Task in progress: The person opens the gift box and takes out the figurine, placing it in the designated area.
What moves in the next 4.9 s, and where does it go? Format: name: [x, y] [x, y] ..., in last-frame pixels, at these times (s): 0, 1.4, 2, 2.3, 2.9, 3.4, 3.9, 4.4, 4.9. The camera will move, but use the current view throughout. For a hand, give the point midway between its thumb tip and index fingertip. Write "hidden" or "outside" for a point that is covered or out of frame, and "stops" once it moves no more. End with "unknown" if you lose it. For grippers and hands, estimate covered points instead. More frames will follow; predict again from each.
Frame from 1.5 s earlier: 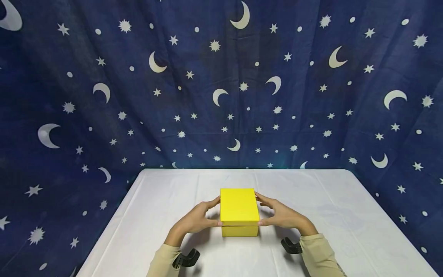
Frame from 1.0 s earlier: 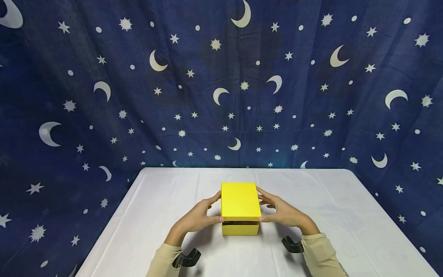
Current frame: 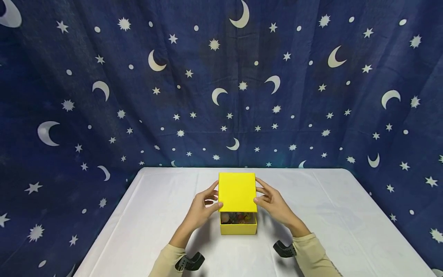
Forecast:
yellow box lid with white interior: [237, 192] [239, 188] [240, 188] [238, 191] [238, 191] [235, 189] [228, 190] [217, 193] [204, 201]
left hand: [222, 192] [221, 188] [220, 188] [219, 190] [220, 194] [217, 192] [210, 193] [199, 196] [186, 204]
right hand: [256, 188] [255, 191] [256, 189] [257, 189] [257, 188] [254, 187] [246, 188] [237, 193] [225, 203]

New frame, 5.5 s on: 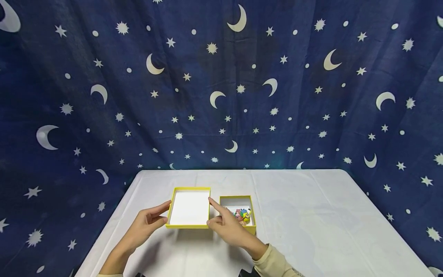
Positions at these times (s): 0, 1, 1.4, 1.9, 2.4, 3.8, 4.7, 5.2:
yellow box lid with white interior: [190, 209] [178, 221] [177, 225] stops
left hand: [171, 211] [159, 223] [160, 225] [161, 227] [161, 227] [158, 223] [164, 211] [179, 205]
right hand: [210, 210] [194, 224] [193, 228] [193, 228] [193, 229] [191, 227] [196, 223] [211, 211]

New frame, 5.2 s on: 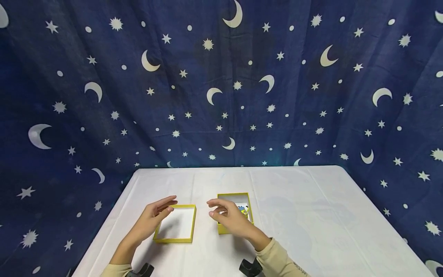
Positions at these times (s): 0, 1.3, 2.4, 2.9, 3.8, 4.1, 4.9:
small white and pink figurine: [222, 217] [222, 217] [222, 217] [222, 217] [222, 217] [224, 215] [237, 190]
left hand: [176, 203] [216, 197] [223, 210] stops
right hand: [208, 209] [233, 191] [228, 201] [224, 211] [223, 219] [225, 218] [236, 191]

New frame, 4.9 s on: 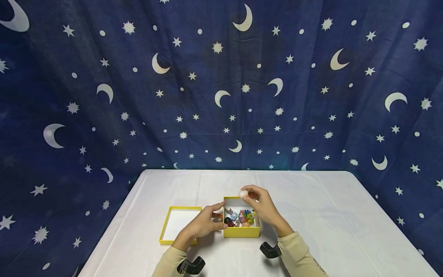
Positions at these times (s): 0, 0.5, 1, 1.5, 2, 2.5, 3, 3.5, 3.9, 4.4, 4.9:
small white and pink figurine: [244, 194] [249, 188] [258, 185] [265, 187] [268, 193] [266, 201] stops
right hand: [242, 195] [250, 187] [258, 184] [265, 187] [268, 194] [266, 201] [266, 203] [267, 201] [266, 196] [257, 195] [240, 203]

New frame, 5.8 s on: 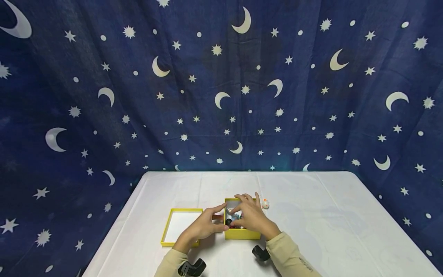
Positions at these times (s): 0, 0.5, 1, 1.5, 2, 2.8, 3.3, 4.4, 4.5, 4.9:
small black and red figurine: [230, 222] [230, 222] [230, 222] [231, 216] [239, 201] [241, 201] [244, 198] [244, 194] [245, 194] [250, 192]
right hand: [231, 221] [230, 226] [230, 227] [231, 216] [240, 199] [241, 199] [244, 199] [243, 195] [243, 194] [249, 193]

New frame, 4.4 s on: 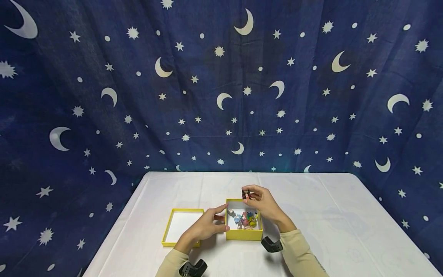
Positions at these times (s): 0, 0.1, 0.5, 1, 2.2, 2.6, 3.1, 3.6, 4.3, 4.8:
small black and red figurine: [246, 195] [246, 195] [252, 193] [258, 190] [272, 192] [276, 196] [277, 201] [277, 203] stops
right hand: [244, 196] [244, 195] [250, 194] [256, 191] [270, 192] [274, 196] [275, 202] [275, 204] [275, 200] [276, 194]

